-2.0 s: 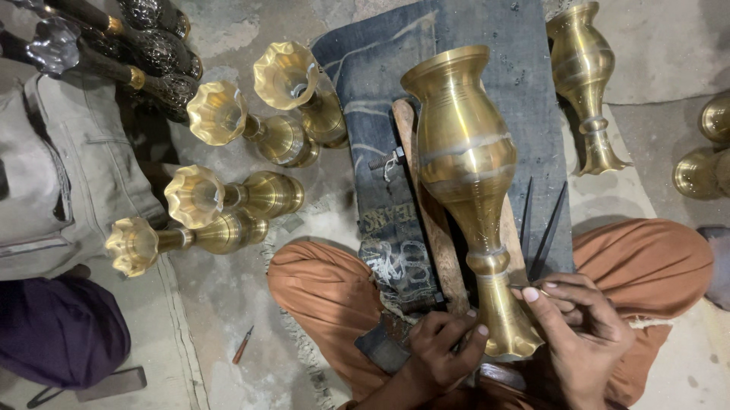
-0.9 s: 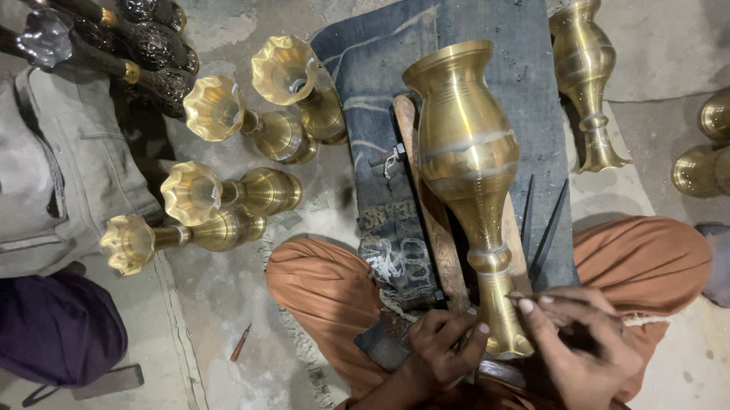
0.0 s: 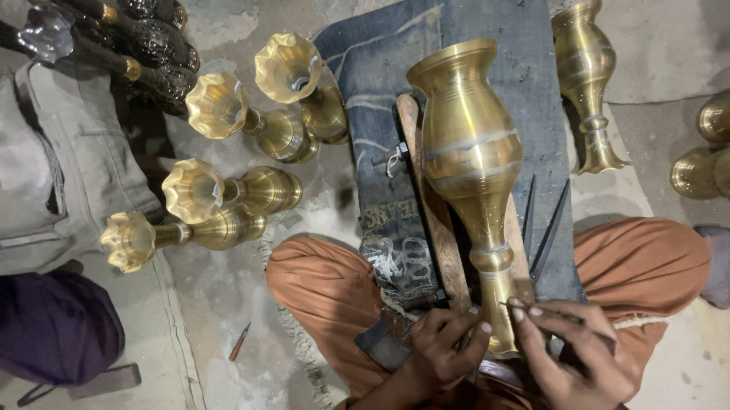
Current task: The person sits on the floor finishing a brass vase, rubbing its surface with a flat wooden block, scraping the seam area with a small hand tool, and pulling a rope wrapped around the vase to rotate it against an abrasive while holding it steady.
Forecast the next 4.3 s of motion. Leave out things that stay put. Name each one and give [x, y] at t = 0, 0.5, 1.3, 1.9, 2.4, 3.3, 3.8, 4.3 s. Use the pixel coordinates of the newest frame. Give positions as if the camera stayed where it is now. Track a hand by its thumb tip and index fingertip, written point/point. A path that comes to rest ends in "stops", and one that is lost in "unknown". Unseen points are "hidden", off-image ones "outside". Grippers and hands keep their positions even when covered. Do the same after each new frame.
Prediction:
large brass vase: [474, 179] [475, 180] [478, 190] [483, 208] stops
small metal chisel: [532, 307] [531, 305] hidden hidden [580, 263] [542, 311] [577, 244] [556, 216]
white rope: [633, 322] [633, 322] [633, 322] [548, 334] [535, 291] [525, 305] [518, 261] [509, 227]
left hand: [481, 345]/[489, 325] [482, 342]/[489, 323] [487, 318]/[496, 299] [469, 317]/[458, 280] [453, 291]/[449, 263] [440, 308]/[442, 276] [419, 255]/[413, 244] [382, 258]/[389, 245]
right hand: [518, 312]/[525, 313] [521, 313]/[534, 309] [603, 307]/[605, 279] [610, 330]/[601, 310] [544, 295]/[540, 255] [519, 319]/[500, 295] [551, 256]/[547, 242] [527, 223]/[524, 211]

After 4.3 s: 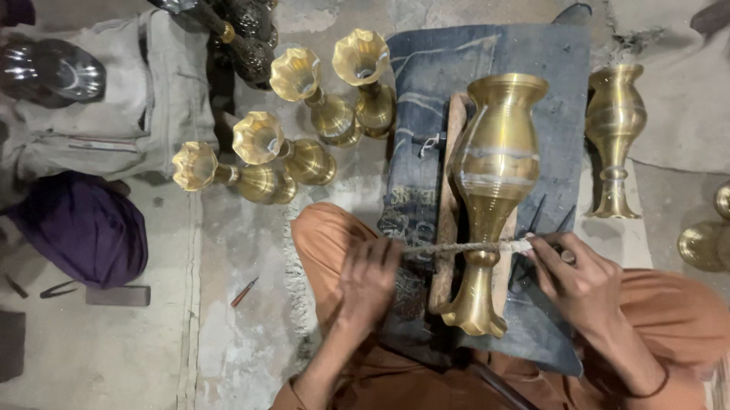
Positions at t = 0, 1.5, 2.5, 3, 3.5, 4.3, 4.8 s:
small metal chisel: [561, 253] hidden [490, 274] [512, 279] [505, 274] [477, 257] [535, 270]
white rope: [513, 246] [521, 302] stops
flat dark wooden mallet stick: [503, 387] [494, 386] [621, 359] [678, 348] [632, 269] [604, 188] [660, 275]
left hand: [389, 254]/[399, 243] [446, 355]/[453, 343] [501, 299]/[516, 265] [511, 300]/[537, 268] [510, 292]/[527, 263] [494, 271]/[480, 243] [522, 286]/[545, 260]
right hand: [532, 254]/[532, 242] [515, 376]/[514, 353] [528, 375]/[533, 339] [630, 353]/[638, 315] [651, 312]/[661, 273] [636, 240]/[645, 192] [642, 329]/[664, 288]

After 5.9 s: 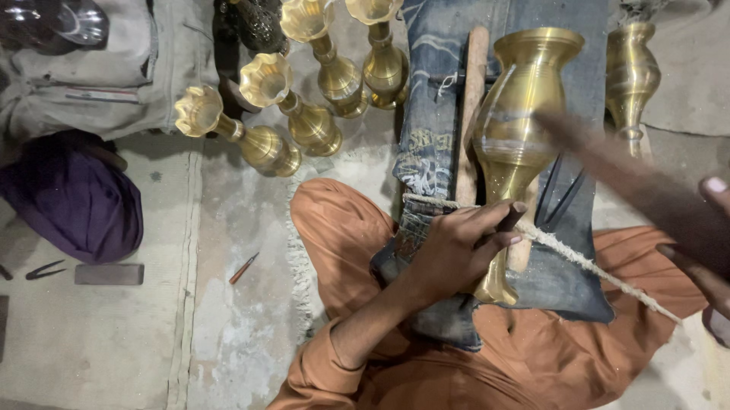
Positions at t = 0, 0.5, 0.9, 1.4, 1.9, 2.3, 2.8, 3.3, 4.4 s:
small metal chisel: [506, 222] [502, 219] [490, 223] [483, 220] [479, 237] [471, 272] [463, 280] [468, 266] [470, 244]
flat dark wooden mallet stick: [644, 188] [618, 177] [605, 187] [578, 189] [558, 209] [540, 249] [542, 262] [592, 241] [578, 225]
left hand: [520, 236]/[517, 204] [515, 233]/[507, 209] [508, 232]/[495, 216] [503, 230]/[487, 218] [495, 238]/[487, 233] [486, 259]/[484, 245] [478, 262]/[474, 257] [485, 251]/[476, 244] [491, 239]/[481, 230]
right hand: [656, 238]/[654, 240] [643, 203]/[631, 189] [649, 213]/[639, 178] [650, 207]/[625, 168] [642, 233]/[630, 183] [640, 274]/[629, 220] [649, 280]/[626, 233] [664, 267]/[654, 235] [640, 260]/[628, 232]

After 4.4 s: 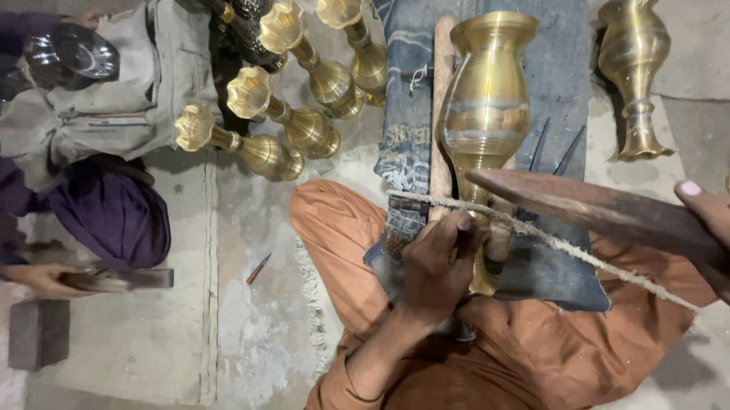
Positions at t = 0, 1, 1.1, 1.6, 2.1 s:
small metal chisel: [462, 237] [474, 242] [483, 226] [499, 215] [516, 213]
flat dark wooden mallet stick: [599, 211] [577, 223] [632, 189] [600, 216] [658, 186]
left hand: [485, 231]/[472, 222] [483, 235]/[485, 213] [487, 233]/[489, 212] [495, 225]/[506, 199] [503, 235]/[521, 204]
right hand: [671, 245]/[657, 216] [657, 240]/[653, 194] [655, 241]/[653, 191] [652, 253]/[659, 197] [635, 257]/[655, 202]

